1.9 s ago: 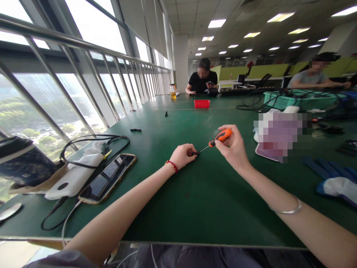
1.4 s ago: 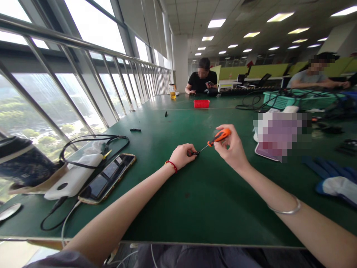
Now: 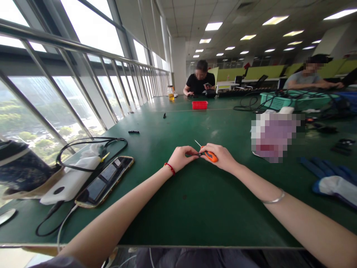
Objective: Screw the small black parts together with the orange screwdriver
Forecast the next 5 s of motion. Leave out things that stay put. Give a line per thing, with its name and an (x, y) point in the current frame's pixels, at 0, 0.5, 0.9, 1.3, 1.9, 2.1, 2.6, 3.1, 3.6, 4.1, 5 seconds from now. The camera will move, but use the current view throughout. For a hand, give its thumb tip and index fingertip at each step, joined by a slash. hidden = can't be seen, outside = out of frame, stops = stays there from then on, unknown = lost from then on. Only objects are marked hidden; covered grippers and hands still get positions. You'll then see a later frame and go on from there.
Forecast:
left hand: (198, 157)/(197, 156) (197, 157)/(198, 156) (197, 154)/(199, 154) (196, 154)/(197, 155) (197, 157)/(197, 157) (196, 156)/(198, 155) (195, 156)/(197, 156) (191, 154)/(195, 153) (195, 154)/(196, 150) (195, 152)/(197, 148) (199, 157)/(198, 155)

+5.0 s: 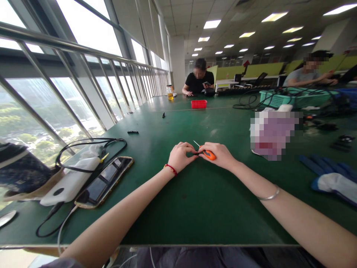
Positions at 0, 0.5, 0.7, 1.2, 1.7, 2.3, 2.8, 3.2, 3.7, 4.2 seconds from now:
orange screwdriver: (206, 153) (211, 146) (213, 144) (213, 145) (213, 147) (212, 147) (215, 145) (221, 130) (213, 143) (211, 144)
small black plastic part assembly: (196, 153) (196, 152) (193, 153) (142, 141) (139, 147) (139, 147) (139, 147) (190, 150) (192, 154) (191, 153)
left hand: (198, 156)/(197, 155) (195, 156)/(196, 156) (195, 156)/(196, 156) (146, 142)/(144, 141) (137, 143)/(134, 143) (140, 146)/(137, 146) (140, 146)/(137, 147) (189, 153)/(189, 152) (192, 157)/(195, 155) (191, 157)/(194, 155)
right hand: (201, 155)/(199, 154) (205, 148)/(204, 147) (208, 145)/(206, 146) (209, 147)/(207, 148) (208, 149)/(206, 150) (208, 150)/(206, 151) (208, 144)/(207, 146) (217, 134)/(223, 130) (209, 141)/(214, 144) (207, 142)/(212, 144)

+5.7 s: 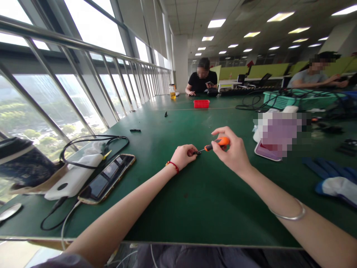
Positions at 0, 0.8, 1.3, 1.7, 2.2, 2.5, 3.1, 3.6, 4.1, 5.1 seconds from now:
right hand: (212, 144)/(213, 138) (212, 142)/(214, 136) (212, 142)/(215, 134) (211, 142)/(214, 135) (211, 141)/(213, 136) (210, 141)/(213, 136) (209, 144)/(213, 136) (211, 142)/(215, 134) stops

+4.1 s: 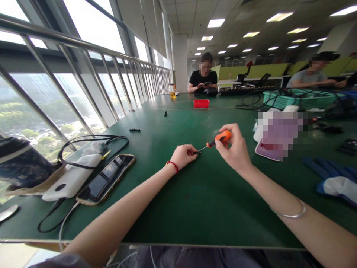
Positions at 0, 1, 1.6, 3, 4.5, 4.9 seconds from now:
right hand: (215, 142)/(220, 134) (213, 139)/(219, 134) (212, 142)/(216, 132) (212, 141)/(217, 131) (211, 144)/(214, 132) (214, 143)/(216, 144)

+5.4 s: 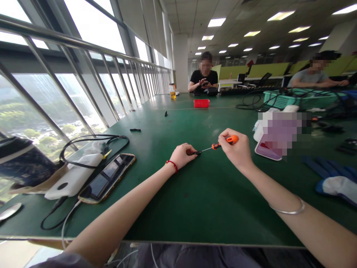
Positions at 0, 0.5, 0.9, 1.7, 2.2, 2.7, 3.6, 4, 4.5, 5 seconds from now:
orange screwdriver: (222, 144) (221, 143) (218, 143) (217, 146) (216, 145) (216, 141) (218, 145) (219, 137) (209, 147) (209, 149)
small black plastic part assembly: (194, 153) (194, 152) (194, 152) (195, 153) (195, 152) (196, 152) (195, 152) (195, 147) (201, 150) (203, 150)
left hand: (196, 156)/(196, 155) (196, 156)/(197, 154) (196, 155)/(198, 154) (195, 156)/(198, 154) (195, 155)/(198, 154) (195, 155)/(198, 153) (195, 155)/(198, 153) (194, 151)/(195, 149) (201, 153)/(200, 152) (201, 152)/(202, 151)
right hand: (220, 139)/(222, 145) (217, 137)/(220, 140) (215, 137)/(219, 131) (211, 140)/(215, 138) (211, 140)/(215, 137) (212, 141)/(216, 133) (212, 141)/(212, 136) (212, 140)/(211, 139) (205, 152)/(203, 150) (205, 154)/(203, 152)

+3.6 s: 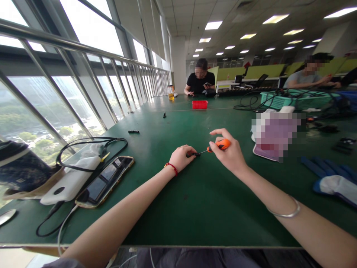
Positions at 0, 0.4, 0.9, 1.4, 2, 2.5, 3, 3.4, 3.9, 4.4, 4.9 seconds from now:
orange screwdriver: (216, 147) (217, 139) (207, 149) (207, 151) (207, 151) (208, 151) (208, 151) (226, 143) (221, 145) (221, 145) (219, 142)
small black plastic part assembly: (194, 154) (193, 149) (199, 151) (201, 152) (201, 153) (202, 152) (201, 153) (197, 156) stops
right hand: (210, 142)/(210, 138) (210, 141)/(209, 140) (204, 154)/(202, 152) (203, 155)/(202, 154) (202, 156)/(201, 154) (203, 155)/(201, 153) (204, 155)/(202, 152) (222, 135)/(229, 143) (217, 139)/(225, 147) (217, 139)/(225, 147) (215, 140)/(220, 138)

